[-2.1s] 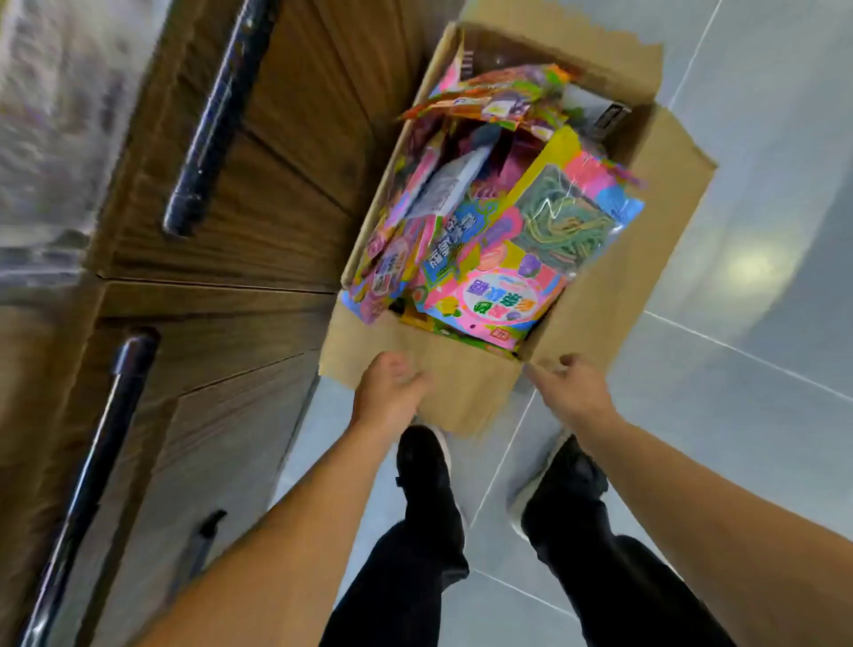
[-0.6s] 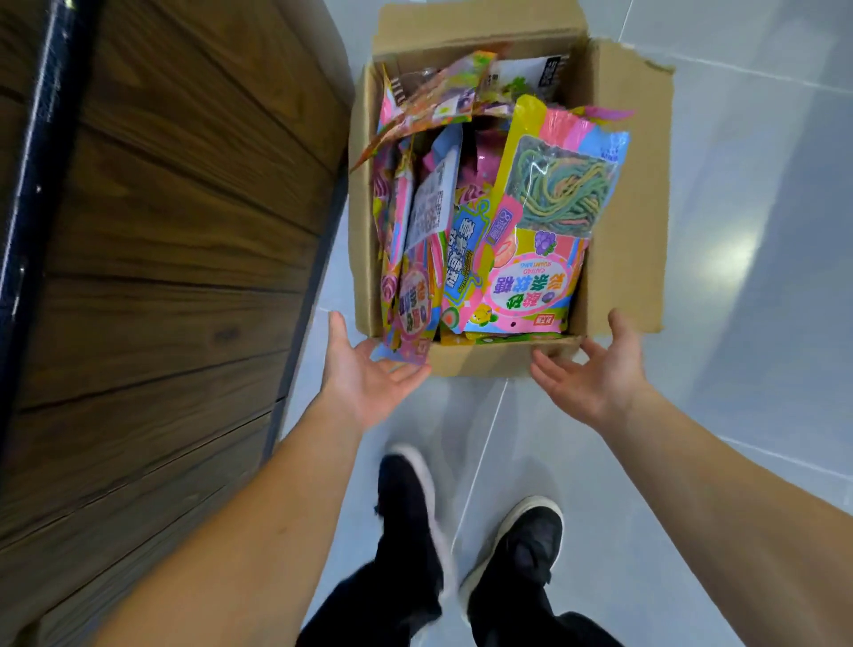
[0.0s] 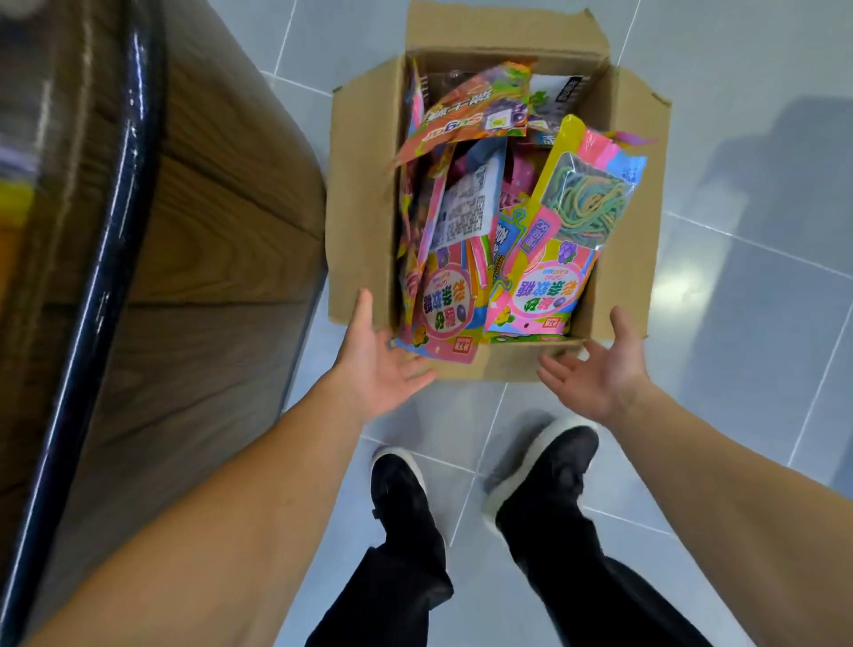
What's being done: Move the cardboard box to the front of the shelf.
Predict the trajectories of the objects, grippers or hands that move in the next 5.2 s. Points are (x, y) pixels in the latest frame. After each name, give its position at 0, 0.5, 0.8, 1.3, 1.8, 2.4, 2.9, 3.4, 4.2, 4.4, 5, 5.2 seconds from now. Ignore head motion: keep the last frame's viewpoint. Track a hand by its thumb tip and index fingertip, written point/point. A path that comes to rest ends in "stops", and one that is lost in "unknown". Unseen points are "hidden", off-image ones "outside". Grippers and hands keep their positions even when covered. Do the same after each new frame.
open cardboard box: (496, 207) (517, 7) outside outside outside outside outside outside outside outside outside outside
left hand: (368, 290)/(415, 320) (387, 138)/(414, 189) (360, 21)/(406, 76) outside outside outside outside outside outside outside outside outside
right hand: (608, 303)/(576, 330) (625, 89)/(587, 144) outside/(572, 6) outside outside outside outside outside outside outside outside outside

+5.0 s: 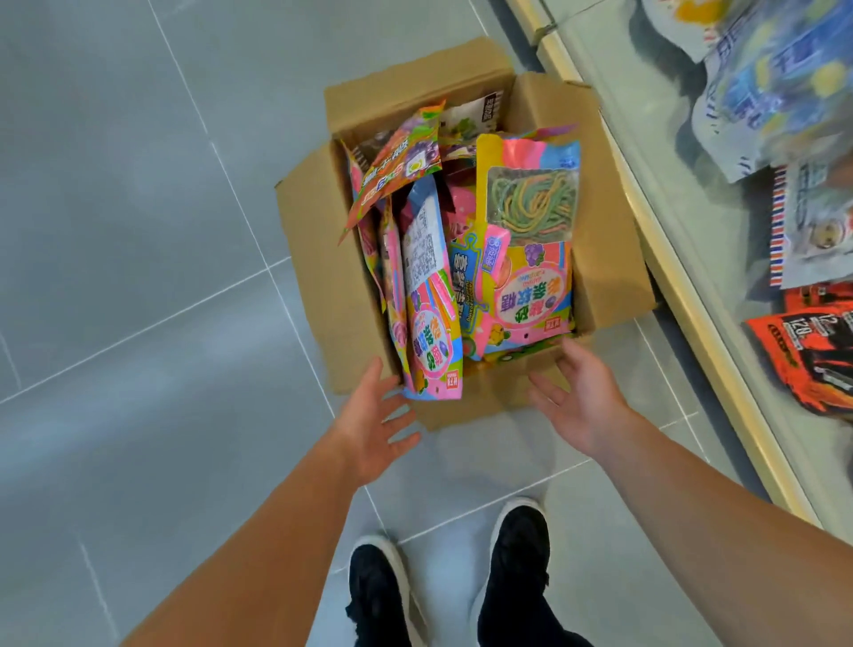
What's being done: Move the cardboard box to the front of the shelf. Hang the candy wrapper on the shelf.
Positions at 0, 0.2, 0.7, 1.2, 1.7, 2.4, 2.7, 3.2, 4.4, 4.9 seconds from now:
open cardboard box: (460, 237) (462, 236) (468, 219) (450, 182) (421, 169) (360, 61) (350, 6) outside outside outside
red Sugar candy bag: (397, 163) (397, 163) (397, 163) (397, 163) (397, 163) (397, 163) (397, 163) (397, 163) (397, 163) outside
left hand: (383, 356)/(409, 376) (358, 325)/(362, 339) (347, 214)/(367, 251) (303, 175)/(334, 209) (305, 196)/(316, 211) (262, 48)/(279, 71) outside/(263, 11) outside outside outside
right hand: (553, 337)/(548, 335) (502, 358)/(508, 349) (494, 304)/(497, 296) (458, 237)/(477, 249) (423, 216)/(442, 232) (382, 69)/(389, 82) outside/(370, 9) outside outside outside

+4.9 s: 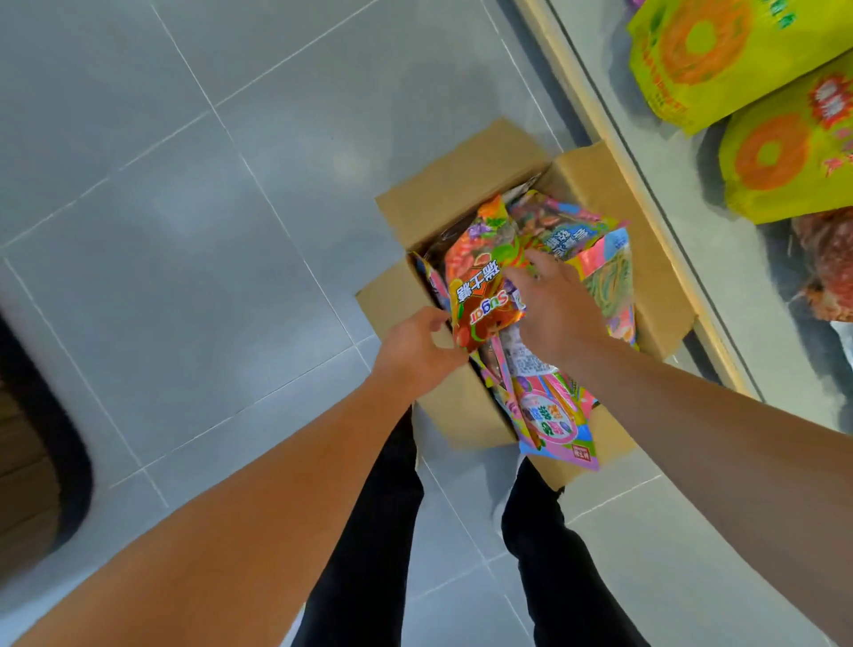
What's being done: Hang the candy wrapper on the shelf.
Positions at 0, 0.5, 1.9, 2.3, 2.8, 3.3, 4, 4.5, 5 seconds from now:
left hand: (467, 349)/(447, 313) (456, 292)/(453, 263) unknown
right hand: (533, 320)/(509, 266) (495, 251)/(490, 240) unknown

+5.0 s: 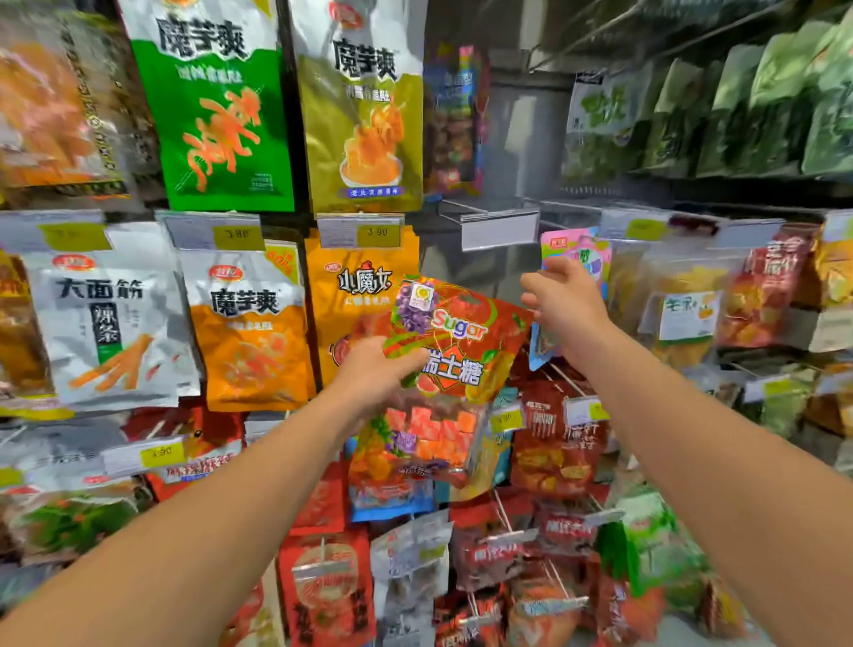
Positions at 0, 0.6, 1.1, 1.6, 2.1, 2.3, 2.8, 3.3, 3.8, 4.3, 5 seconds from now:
red Sugar candy bag: (433, 383) (459, 345) (469, 327) (475, 325) (468, 322) (468, 324) (467, 313) (485, 312) (485, 312) hidden hidden
clear flip-up price tag holder: (500, 231) (503, 205) (497, 199) (502, 203) (503, 227) (500, 230) (500, 230) (500, 230) hidden hidden hidden
left hand: (432, 351)/(424, 355) (467, 307)/(459, 320) (479, 276)/(462, 292) (476, 279)/(468, 293) (474, 275)/(455, 286) (465, 288)/(464, 298) (457, 330)/(425, 317) (423, 396)/(406, 379) outside outside outside
right hand: (515, 274)/(534, 260) (535, 209)/(535, 189) (539, 183)/(527, 190) (544, 195)/(534, 197) (548, 222)/(539, 209) (531, 266)/(532, 257) (497, 317)/(516, 306) (457, 396)/(484, 370) outside outside outside

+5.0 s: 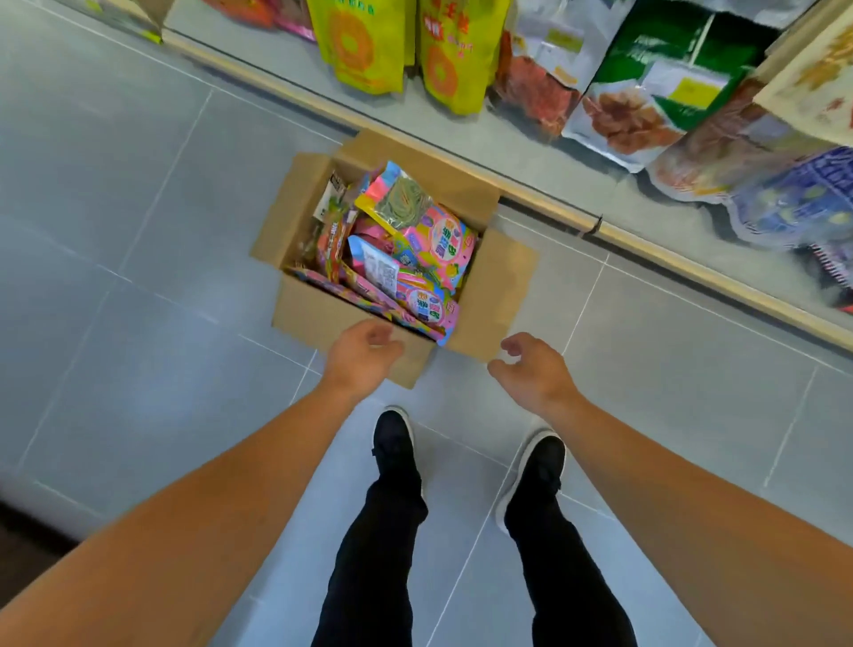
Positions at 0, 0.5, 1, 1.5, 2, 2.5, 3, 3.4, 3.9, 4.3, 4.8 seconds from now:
open cardboard box: (393, 253) (393, 253) (396, 245) (393, 254) (405, 260) (514, 299) (565, 312) (554, 323) stops
red Sugar candy bag: (333, 237) (333, 237) (333, 237) (333, 237) (333, 237) (333, 237) (333, 237) (333, 237) (512, 317) (517, 296) (610, 299)
left hand: (399, 344)/(393, 335) (369, 319)/(353, 319) (386, 318)/(357, 308) (375, 319)/(367, 323) (389, 322)/(385, 320) (501, 370)/(495, 362) (538, 384)/(537, 382) (515, 345)/(515, 343) (488, 327)/(480, 319) (499, 316)/(492, 294) (692, 256)/(604, 163)
right hand: (489, 362)/(501, 343) (457, 299)/(476, 297) (457, 300)/(458, 300) (423, 353)/(443, 360) (425, 337)/(424, 336) (533, 384)/(531, 381) (578, 397)/(574, 398) (546, 336)/(545, 348) (534, 336)/(535, 344) (539, 295)/(539, 305) (796, 279)/(832, 315)

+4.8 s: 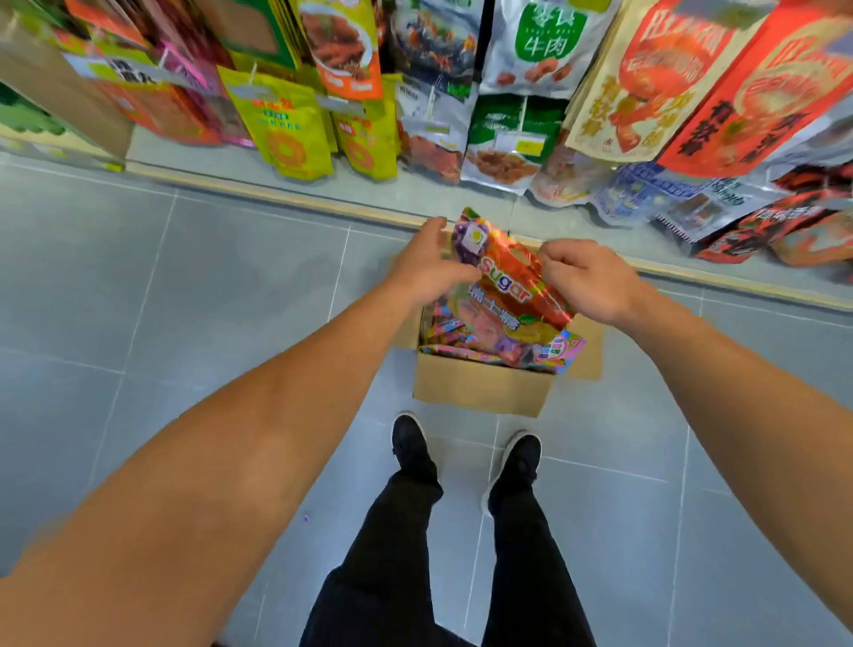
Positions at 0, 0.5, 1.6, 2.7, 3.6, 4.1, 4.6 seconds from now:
red Sugar candy bag: (507, 293) (788, 286) hidden outside outside outside hidden
left hand: (495, 271)/(455, 227) outside unknown
right hand: (546, 270)/(555, 284) outside unknown

